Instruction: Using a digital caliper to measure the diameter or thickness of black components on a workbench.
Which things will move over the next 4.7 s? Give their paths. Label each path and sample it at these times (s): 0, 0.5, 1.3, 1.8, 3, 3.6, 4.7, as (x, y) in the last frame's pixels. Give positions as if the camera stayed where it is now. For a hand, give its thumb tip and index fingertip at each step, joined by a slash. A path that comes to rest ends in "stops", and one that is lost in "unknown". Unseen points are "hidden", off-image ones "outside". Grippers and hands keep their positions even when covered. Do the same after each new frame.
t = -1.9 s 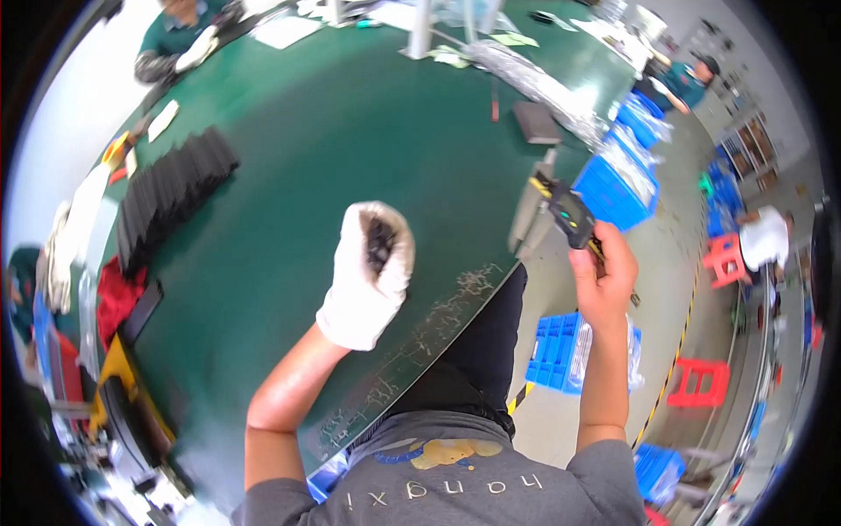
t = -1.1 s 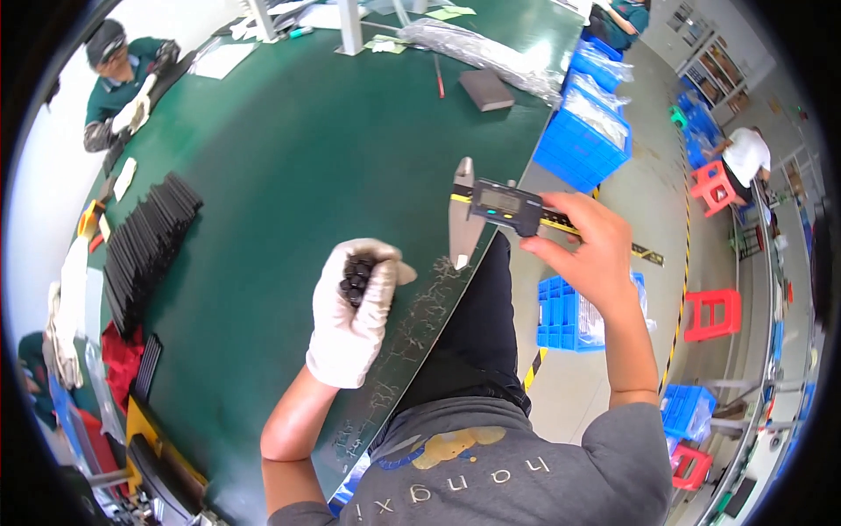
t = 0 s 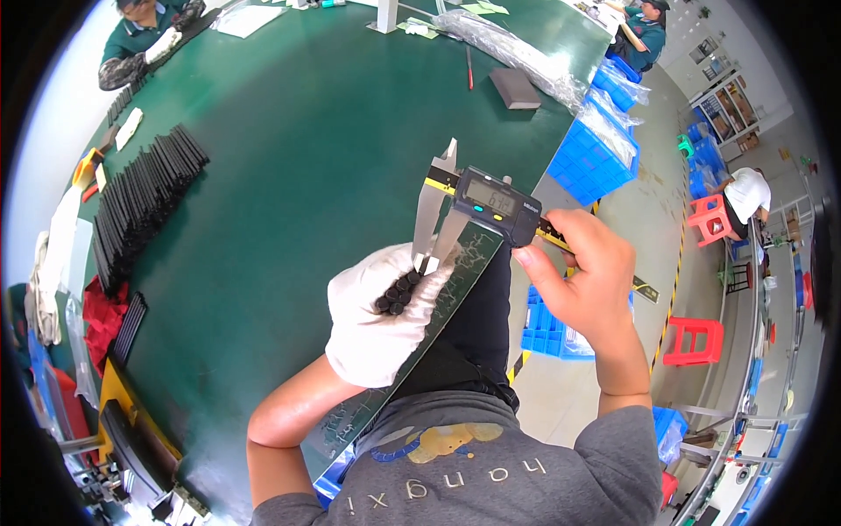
digital caliper: (505, 210) (500, 210) (498, 209) (505, 211) (498, 204) (494, 211) (482, 209)
left hand: (444, 271)/(440, 250) (417, 271)/(426, 252) (428, 278)/(437, 250) (428, 273)/(428, 246) (448, 277)/(456, 250) (452, 294)/(468, 264) (453, 314)/(474, 283)
right hand: (515, 251)/(544, 227) (512, 252)/(539, 223) (514, 245)/(546, 223) (515, 255)/(541, 224) (518, 249)/(539, 214) (514, 248)/(540, 215) (505, 239)/(526, 209)

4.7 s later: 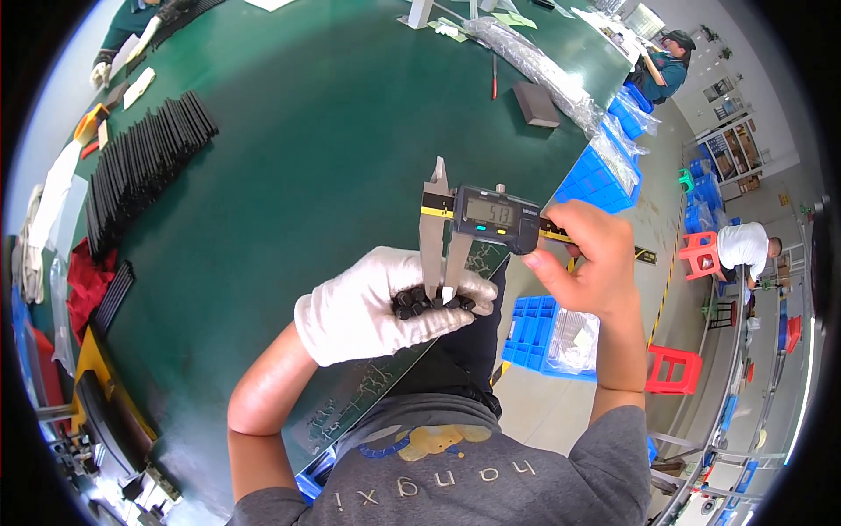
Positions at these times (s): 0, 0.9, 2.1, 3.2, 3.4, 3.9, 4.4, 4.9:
digital caliper: (502, 221) (490, 213) (488, 216) (480, 206) (479, 198) (475, 201) (473, 207) (495, 191)
bundle of black rods: (423, 302) (423, 301) (428, 307) (431, 306) (429, 305) (433, 308) (435, 315) (430, 270)
left hand: (464, 322)/(489, 293) (465, 317)/(489, 289) (464, 328)/(483, 302) (466, 330)/(485, 305) (465, 329)/(486, 306) (464, 334)/(485, 312) (467, 341)/(482, 320) (464, 282)/(470, 264)
right hand: (520, 254)/(544, 227) (509, 248)/(531, 218) (505, 247)/(537, 211) (502, 236)/(534, 202) (504, 231)/(530, 200) (499, 233)/(524, 197) (499, 237)/(528, 200) (515, 236)/(535, 205)

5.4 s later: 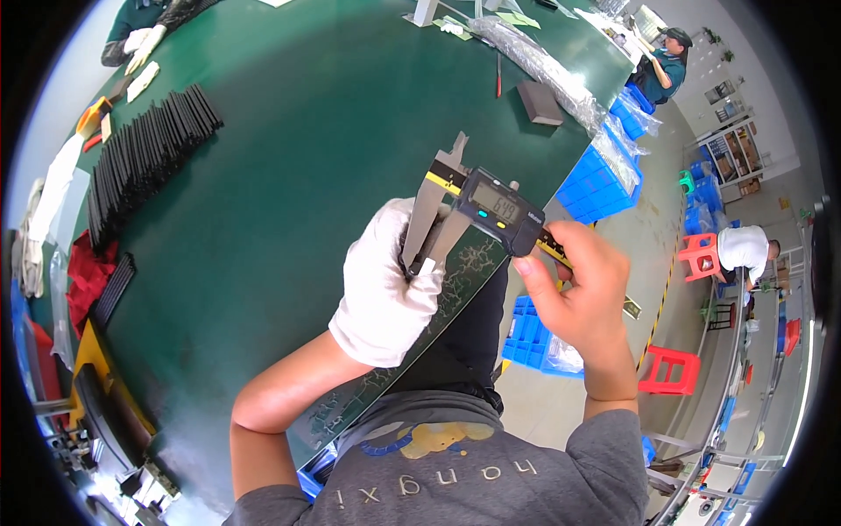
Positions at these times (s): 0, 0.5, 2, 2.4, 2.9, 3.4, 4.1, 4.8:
digital caliper: (502, 213) (492, 227) (472, 222) (442, 191) (561, 206) (550, 230) (547, 207) (534, 215)
bundle of black rods: (410, 260) (401, 267) (396, 265) (403, 257) (415, 243) (419, 253) (436, 268) (435, 279)
left hand: (433, 234)/(437, 216) (431, 242)/(433, 218) (397, 239)/(433, 247) (463, 258)/(460, 221) (447, 235)/(451, 224) (447, 241)/(458, 218) (470, 260)/(474, 243) (474, 265)/(481, 246)
right hand: (513, 260)/(544, 239) (504, 267)/(543, 258) (454, 240)/(469, 239) (447, 234)/(467, 215) (557, 244)/(573, 227) (557, 255)/(592, 224) (554, 250)/(578, 209) (543, 253)/(570, 233)

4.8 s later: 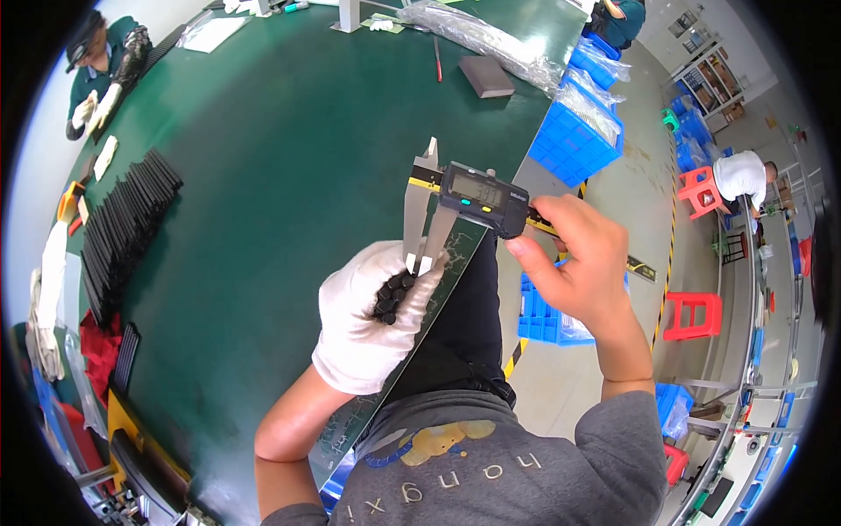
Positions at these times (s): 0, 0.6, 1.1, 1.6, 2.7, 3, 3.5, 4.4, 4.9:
left hand: (433, 272)/(430, 253) (422, 278)/(426, 256) (433, 283)/(437, 262) (429, 286)/(433, 264) (428, 273)/(420, 249) (430, 271)/(421, 248) (423, 266)/(412, 244) (428, 270)/(420, 245) (418, 259)/(407, 245)
right hand: (506, 241)/(533, 213) (503, 244)/(528, 215) (508, 245)/(538, 218) (505, 248)/(536, 223) (513, 256)/(533, 222) (504, 258)/(534, 230) (498, 255)/(537, 230) (502, 253)/(539, 231) (493, 249)/(525, 221)

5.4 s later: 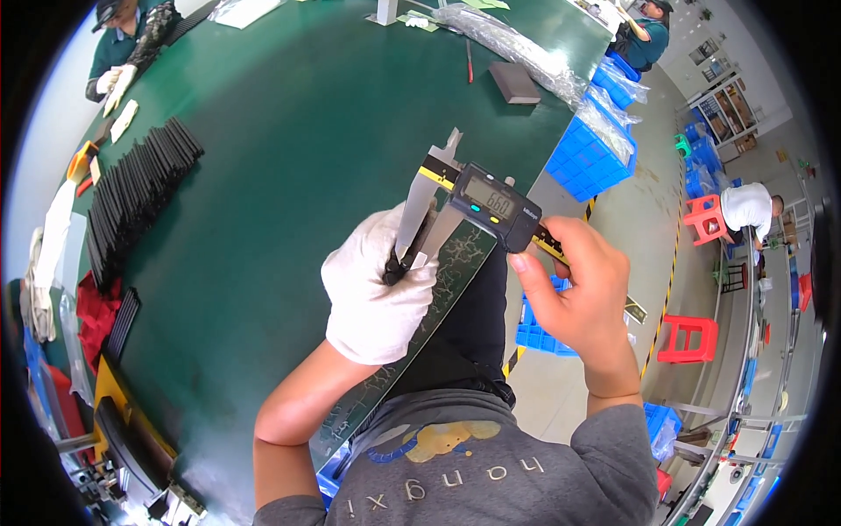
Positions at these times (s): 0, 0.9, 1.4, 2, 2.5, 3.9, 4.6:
digital caliper: (499, 210) (512, 194) (501, 206) (493, 210) (504, 185) (498, 196) (497, 199)
left hand: (429, 244)/(425, 205) (447, 242)/(447, 223) (430, 256)/(436, 226) (441, 241)/(439, 225) (454, 258)/(458, 241) (436, 225)/(432, 211) (432, 238)/(426, 205)
right hand: (512, 258)/(542, 233) (524, 245)/(546, 223) (512, 253)/(544, 232) (508, 252)/(537, 230) (522, 228)/(546, 200) (509, 244)/(546, 225) (509, 248)/(537, 222)

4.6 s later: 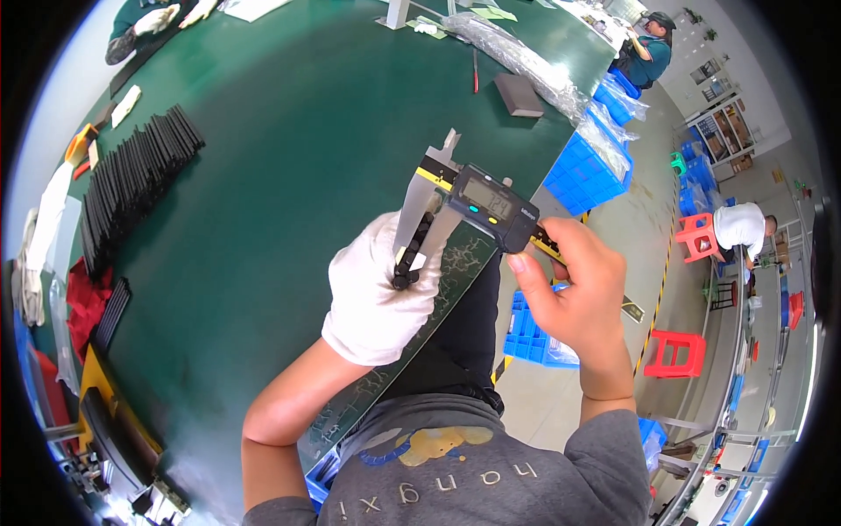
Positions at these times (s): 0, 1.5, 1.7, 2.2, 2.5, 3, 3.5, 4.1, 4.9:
digital caliper: (498, 210) (503, 218) (502, 218) (510, 144) (461, 193) (462, 208) (467, 206) (469, 184) (467, 178)
bundle of black rods: (407, 267) (410, 272) (408, 271) (387, 206) (227, 204) (137, 161) hidden hidden hidden
left hand: (432, 246)/(429, 213) (429, 248)/(427, 206) (431, 230)/(427, 212) (409, 207)/(402, 204) (239, 156)/(237, 176) (144, 145)/(139, 152) (136, 145)/(130, 152) (102, 305)/(102, 290) (131, 315)/(118, 302)
right hand: (508, 259)/(537, 235) (518, 260)/(556, 238) (513, 259)/(555, 242) (515, 185)/(521, 181) (466, 212)/(478, 210) (464, 228)/(481, 217) (468, 227)/(484, 217) (471, 203)/(485, 197) (468, 197)/(483, 193)

